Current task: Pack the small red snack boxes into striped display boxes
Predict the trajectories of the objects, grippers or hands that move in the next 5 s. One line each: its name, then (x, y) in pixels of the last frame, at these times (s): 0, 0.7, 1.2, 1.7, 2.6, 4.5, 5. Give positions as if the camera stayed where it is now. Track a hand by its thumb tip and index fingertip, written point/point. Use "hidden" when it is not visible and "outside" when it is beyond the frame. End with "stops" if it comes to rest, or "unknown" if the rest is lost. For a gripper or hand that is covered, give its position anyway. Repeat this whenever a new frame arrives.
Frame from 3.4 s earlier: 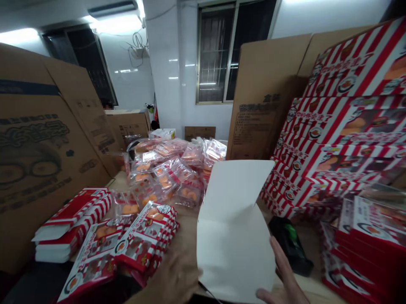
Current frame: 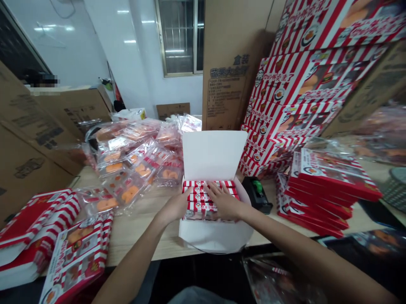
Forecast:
striped display box with white lid: (213, 211) (213, 211) (213, 211) (213, 211) (213, 215) (181, 220) (195, 219)
bunch of red snack boxes: (211, 199) (207, 197) (205, 194) (205, 190) (203, 182) hidden hidden
bunch of red snack boxes: (77, 258) hidden hidden (201, 192) (212, 202) (196, 209) (196, 209)
bunch of red snack boxes: (331, 177) (331, 177) (331, 177) (331, 177) (331, 177) (331, 177) (352, 173)
right hand: (215, 215)/(204, 187) (217, 199)/(211, 183) (219, 201)/(216, 193) (230, 174)/(213, 186) (225, 201)/(212, 182) (210, 216)/(202, 200) unknown

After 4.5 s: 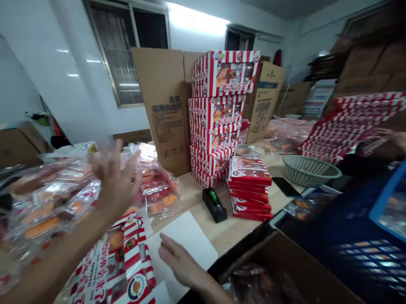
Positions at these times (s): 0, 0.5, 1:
striped display box with white lid: (140, 266) (158, 257) (158, 257)

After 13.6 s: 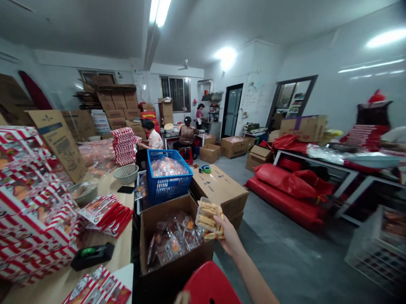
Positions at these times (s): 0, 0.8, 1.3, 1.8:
clear plastic tub of biscuits: (209, 219) (251, 192) (268, 191) (259, 187)
right hand: (213, 216)/(212, 207) (258, 186)/(249, 185) (279, 185)/(268, 184) unknown

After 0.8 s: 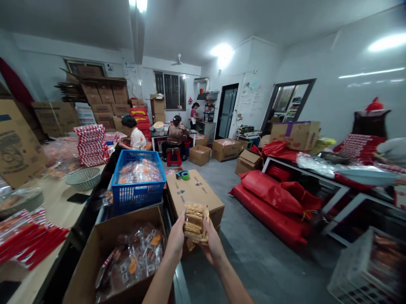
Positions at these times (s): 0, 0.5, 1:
clear plastic tub of biscuits: (196, 223) (223, 221) (216, 211)
left hand: (185, 214)/(189, 208) (214, 211)/(218, 210) (208, 207)/(214, 206)
right hand: (203, 217)/(200, 210) (234, 215)/(227, 209) unknown

